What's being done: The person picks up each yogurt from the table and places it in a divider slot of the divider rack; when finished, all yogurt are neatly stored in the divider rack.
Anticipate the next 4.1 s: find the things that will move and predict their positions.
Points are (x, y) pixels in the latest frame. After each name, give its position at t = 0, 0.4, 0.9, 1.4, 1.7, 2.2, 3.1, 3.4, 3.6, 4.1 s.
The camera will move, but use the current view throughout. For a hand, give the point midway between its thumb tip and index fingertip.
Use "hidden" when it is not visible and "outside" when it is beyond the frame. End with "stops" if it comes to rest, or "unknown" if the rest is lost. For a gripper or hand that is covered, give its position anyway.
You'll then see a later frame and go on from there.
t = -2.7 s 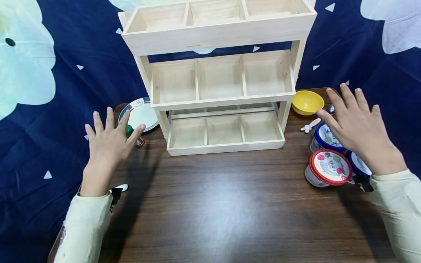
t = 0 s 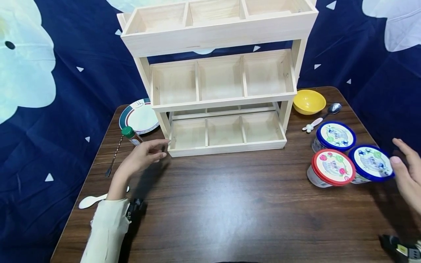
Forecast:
blue-lidded yogurt tub: (369, 164) (369, 164) (369, 164) (368, 163) (367, 162) (368, 162) (376, 160) (382, 157) (385, 155) (384, 142)
right hand: (392, 146) (388, 150) (380, 155) (374, 160) (372, 160) (372, 160) (388, 157) (397, 153) (401, 150) (401, 135)

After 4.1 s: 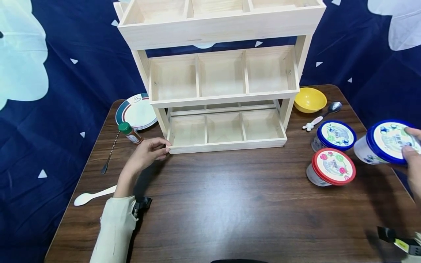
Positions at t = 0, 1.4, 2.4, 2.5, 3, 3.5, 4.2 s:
blue-lidded yogurt tub: (388, 143) (337, 129) (289, 130) (286, 129) (272, 128) (263, 127) (253, 125)
right hand: (402, 136) (348, 121) (292, 120) (288, 119) (274, 119) (265, 118) (253, 117)

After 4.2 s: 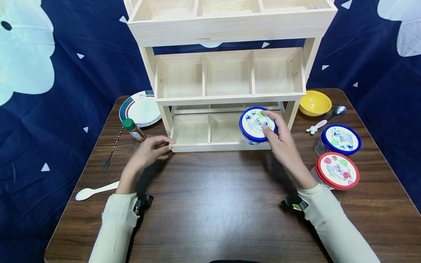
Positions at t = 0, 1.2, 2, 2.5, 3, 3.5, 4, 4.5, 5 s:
blue-lidded yogurt tub: (258, 126) (237, 125) (222, 124) (212, 125) (200, 125) (195, 125) (192, 123) (189, 123) (188, 125)
right hand: (258, 118) (237, 117) (221, 117) (210, 116) (199, 116) (192, 116) (190, 114) (187, 114) (185, 116)

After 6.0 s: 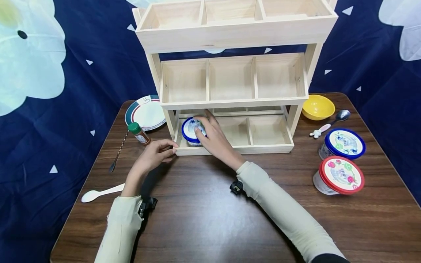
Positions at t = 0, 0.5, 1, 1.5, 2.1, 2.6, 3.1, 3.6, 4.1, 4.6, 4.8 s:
right hand: (188, 123) (202, 123) (215, 122) (228, 121) (247, 121) (261, 122) (279, 127) (300, 128) (320, 133) (338, 139) (346, 143)

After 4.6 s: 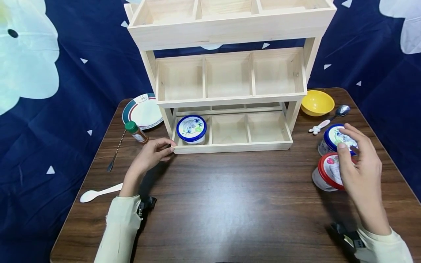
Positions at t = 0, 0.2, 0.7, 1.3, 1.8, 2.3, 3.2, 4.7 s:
red-lidded yogurt tub: (331, 172) (331, 172) (331, 172) (331, 172) (331, 172) (337, 171) (338, 171) (341, 160)
right hand: (338, 136) (345, 140) (362, 151) (367, 163) (360, 165) (350, 167) (349, 167) (354, 154)

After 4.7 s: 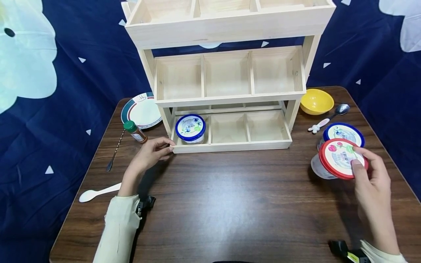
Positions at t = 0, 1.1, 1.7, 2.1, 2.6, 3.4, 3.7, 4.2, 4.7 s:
red-lidded yogurt tub: (339, 160) (325, 139) (314, 133) (305, 130) (297, 128) (279, 127) (275, 126) (265, 124) (256, 124)
right hand: (353, 153) (336, 131) (323, 124) (312, 121) (302, 119) (285, 117) (280, 115) (269, 115) (258, 115)

